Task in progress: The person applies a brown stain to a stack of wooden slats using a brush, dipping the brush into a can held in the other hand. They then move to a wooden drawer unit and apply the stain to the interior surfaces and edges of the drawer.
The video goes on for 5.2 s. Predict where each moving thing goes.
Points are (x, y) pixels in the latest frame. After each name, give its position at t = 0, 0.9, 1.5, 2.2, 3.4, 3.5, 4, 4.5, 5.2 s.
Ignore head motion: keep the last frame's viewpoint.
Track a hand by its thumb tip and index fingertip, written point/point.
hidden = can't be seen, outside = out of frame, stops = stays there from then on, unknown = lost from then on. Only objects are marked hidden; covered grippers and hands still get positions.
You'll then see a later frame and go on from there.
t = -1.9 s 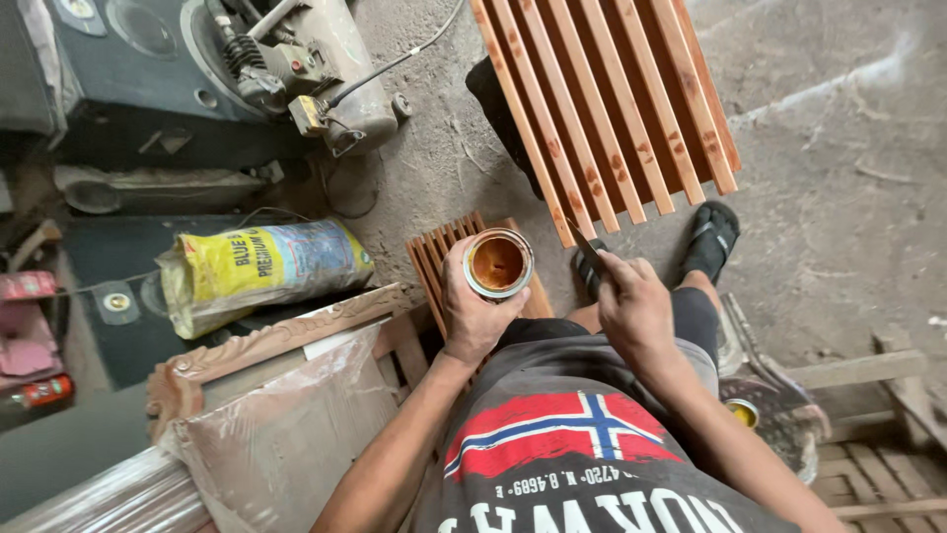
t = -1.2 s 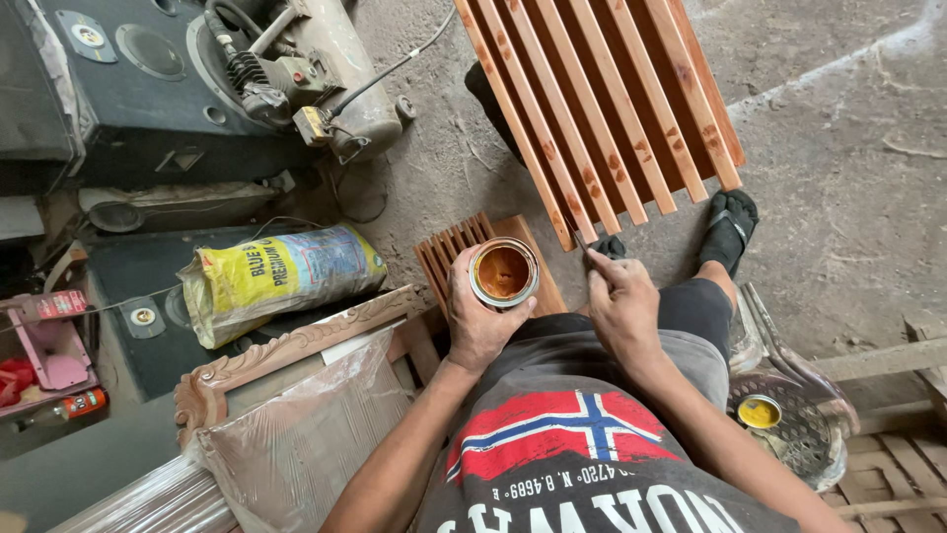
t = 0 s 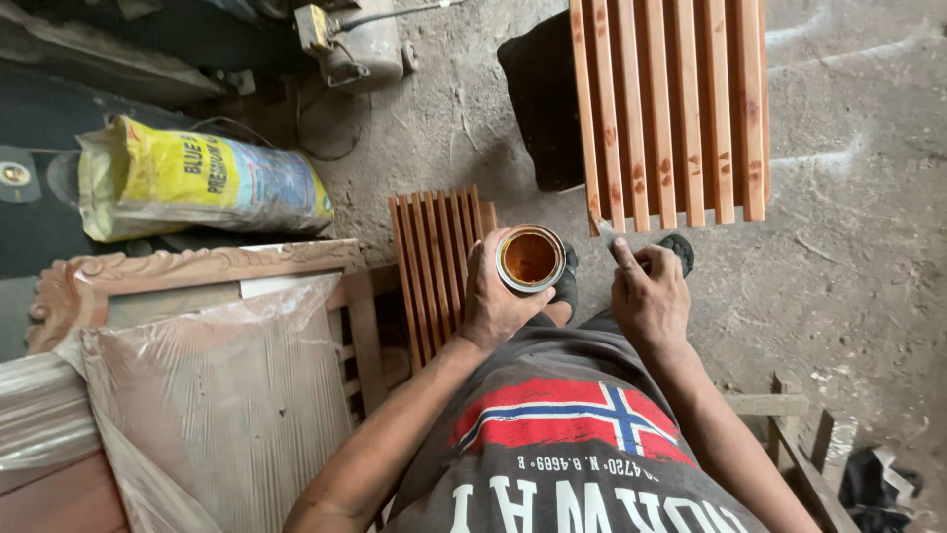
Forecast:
open can of brown stain: (530, 259) (542, 255) (549, 245) (516, 237) (518, 244) (513, 245) stops
small pointed applicator knife: (614, 244) (636, 246) (596, 259) (636, 246) (614, 242) (620, 244) (618, 239) (614, 224) (605, 226)
left hand: (551, 291)/(510, 228) (563, 278)/(515, 222) (559, 277)/(519, 211) (547, 258)/(497, 206) (539, 274)/(498, 214) (534, 277)/(492, 217) stops
right hand: (624, 273)/(616, 241) (644, 270)/(625, 241) (610, 281)/(602, 262) (660, 265)/(658, 254) (629, 264)/(621, 249) (624, 262)/(617, 245) (636, 265)/(618, 240) (639, 247)/(620, 230) (633, 246)/(612, 230)

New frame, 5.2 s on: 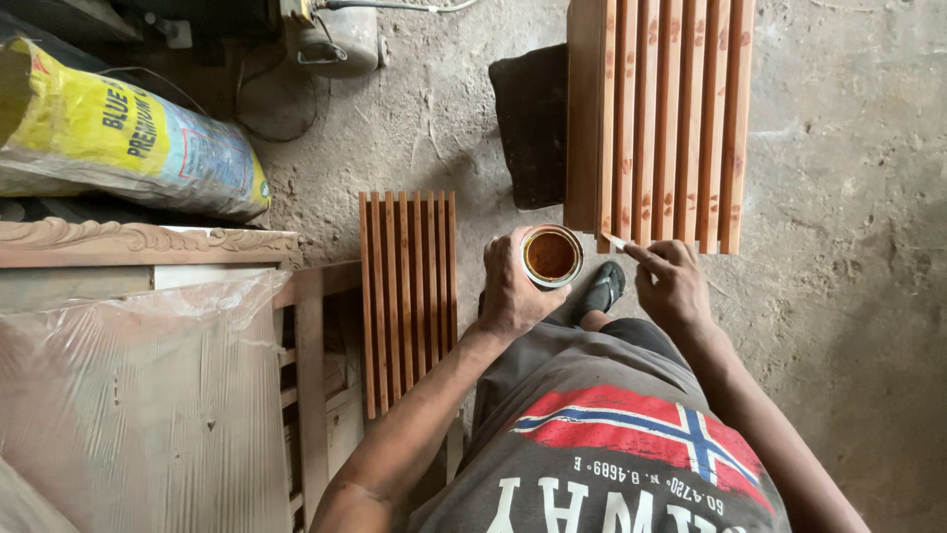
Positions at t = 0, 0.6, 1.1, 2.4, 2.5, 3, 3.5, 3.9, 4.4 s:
open can of brown stain: (550, 256) (560, 259) (688, 260) outside outside (874, 35) (785, 89) (896, 90) (680, 129)
small pointed applicator knife: (621, 246) (646, 257) (779, 285) outside outside (899, 17) (760, 47) (820, 68) (699, 81)
left hand: (567, 283)/(538, 227) (575, 289)/(552, 233) (687, 294)/(691, 218) outside outside (886, 56)/(855, 11) (796, 90)/(767, 81) (918, 84)/(872, 91) (691, 126)/(665, 136)
right hand: (644, 266)/(629, 250) (644, 272)/(628, 257) (793, 309)/(789, 288) outside outside (922, 26)/(899, 31) (778, 41)/(766, 45) (841, 58)/(826, 59) (711, 74)/(699, 76)

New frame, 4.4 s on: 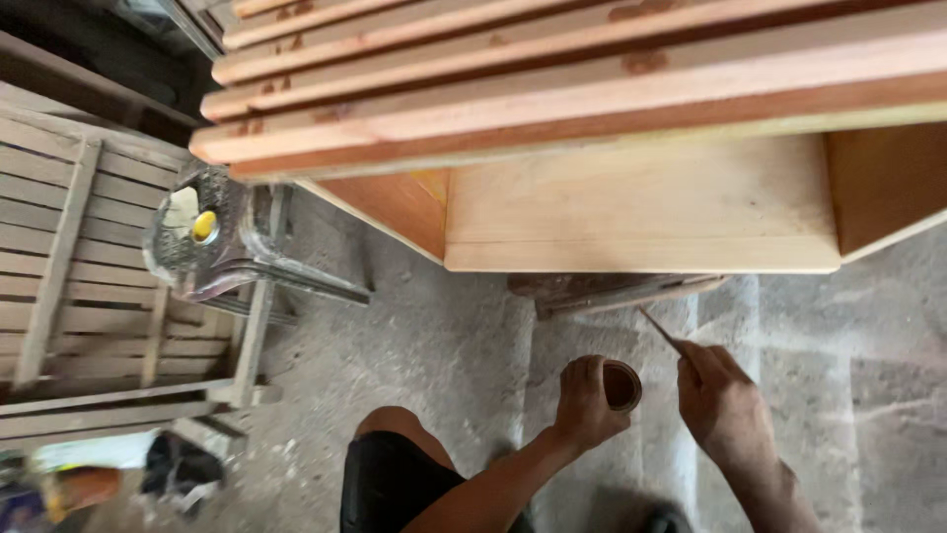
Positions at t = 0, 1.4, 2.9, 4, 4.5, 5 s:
open can of brown stain: (618, 386) (608, 371) (608, 371) (633, 335) (607, 312) (674, 350)
small pointed applicator knife: (669, 338) (746, 286) (747, 303) (796, 323) (722, 361) (697, 372)
left hand: (626, 409)/(605, 358) (586, 298)/(558, 264) (570, 285)/(563, 269) (654, 354)/(603, 306) (627, 331)/(578, 286) (682, 373)/(656, 319)
right hand: (682, 359)/(680, 339) (747, 310)/(746, 308) (759, 330)/(758, 332) (808, 348)/(803, 343) (734, 384)/(744, 369) (708, 401)/(723, 394)

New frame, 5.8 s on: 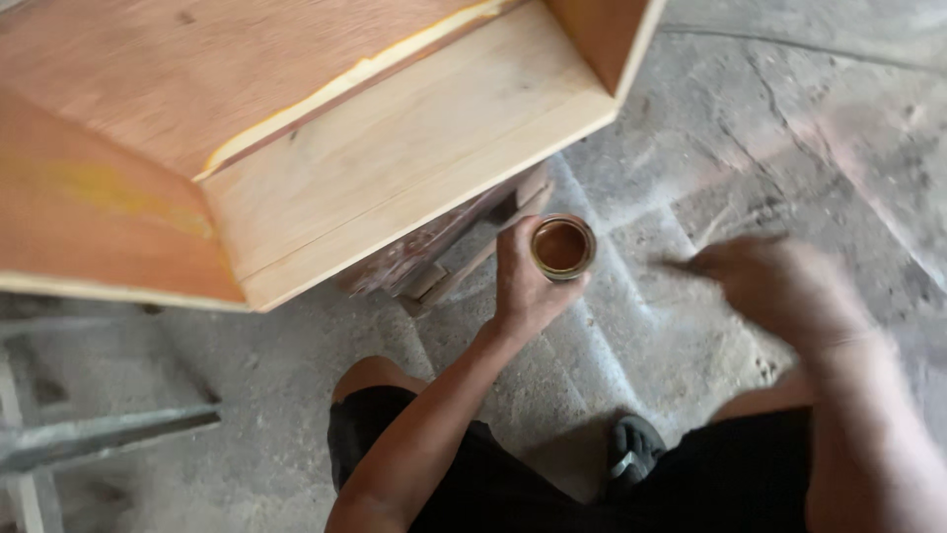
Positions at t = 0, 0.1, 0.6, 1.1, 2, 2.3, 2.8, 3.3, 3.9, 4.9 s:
open can of brown stain: (562, 247) (571, 253) (688, 319) outside hidden hidden hidden hidden hidden hidden
small pointed applicator knife: (684, 266) (808, 227) outside outside hidden hidden hidden hidden hidden hidden
left hand: (584, 269)/(537, 215) (587, 279)/(546, 220) (697, 346)/(690, 273) outside unknown
right hand: (740, 236)/(724, 222) (841, 248)/(828, 233) outside outside unknown

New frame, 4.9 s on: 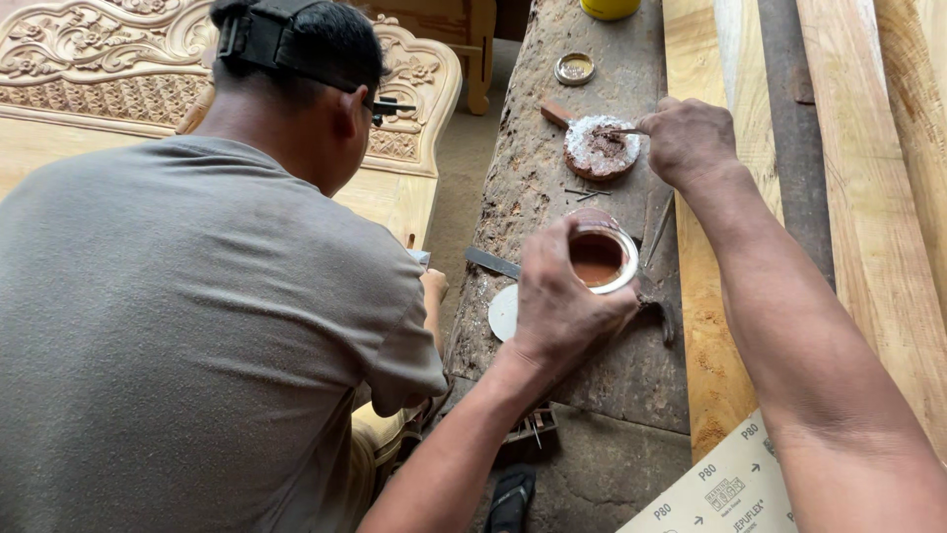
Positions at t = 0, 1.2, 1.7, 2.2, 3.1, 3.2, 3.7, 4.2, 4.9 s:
open can of brown stain: (598, 256) (575, 130) outside outside outside outside outside outside outside
small pointed applicator knife: (627, 130) (677, 163) outside outside outside outside outside outside outside
left hand: (627, 281)/(577, 216) (602, 147)/(550, 78) outside outside unknown
right hand: (662, 130)/(643, 135) (709, 162)/(683, 158) outside outside outside outside outside outside outside

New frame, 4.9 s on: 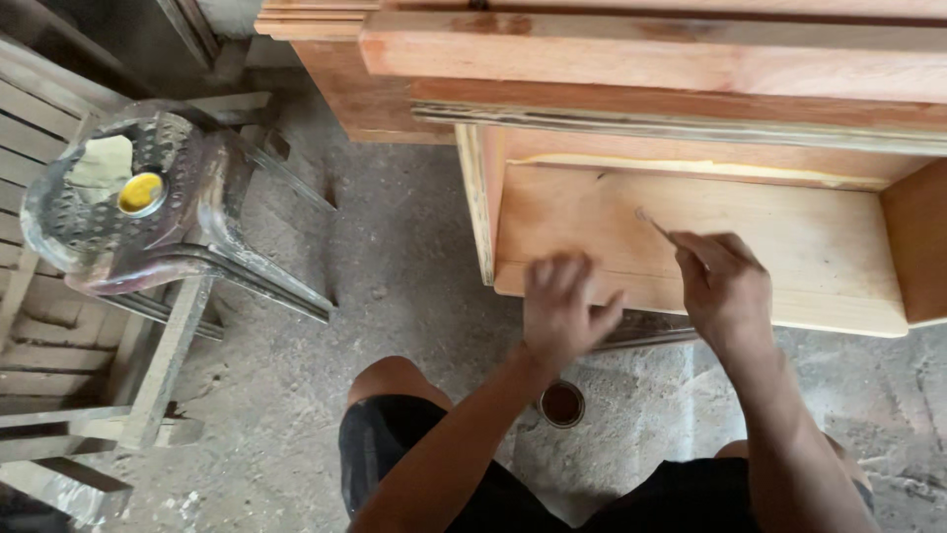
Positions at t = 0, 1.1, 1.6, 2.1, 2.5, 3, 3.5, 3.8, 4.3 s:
small pointed applicator knife: (664, 232) (628, 181) (623, 179) (637, 180) (625, 179) (634, 178) (627, 178) (639, 175) (632, 184)
left hand: (630, 306)/(603, 281) (632, 291)/(593, 263) stops
right hand: (683, 253)/(679, 235) (662, 194)/(641, 186) (656, 190)/(632, 179) (646, 192)/(629, 181) (662, 193)/(615, 181) (657, 187)/(640, 186) (653, 187)/(622, 179) (667, 185)/(643, 177) (644, 193)/(633, 187)

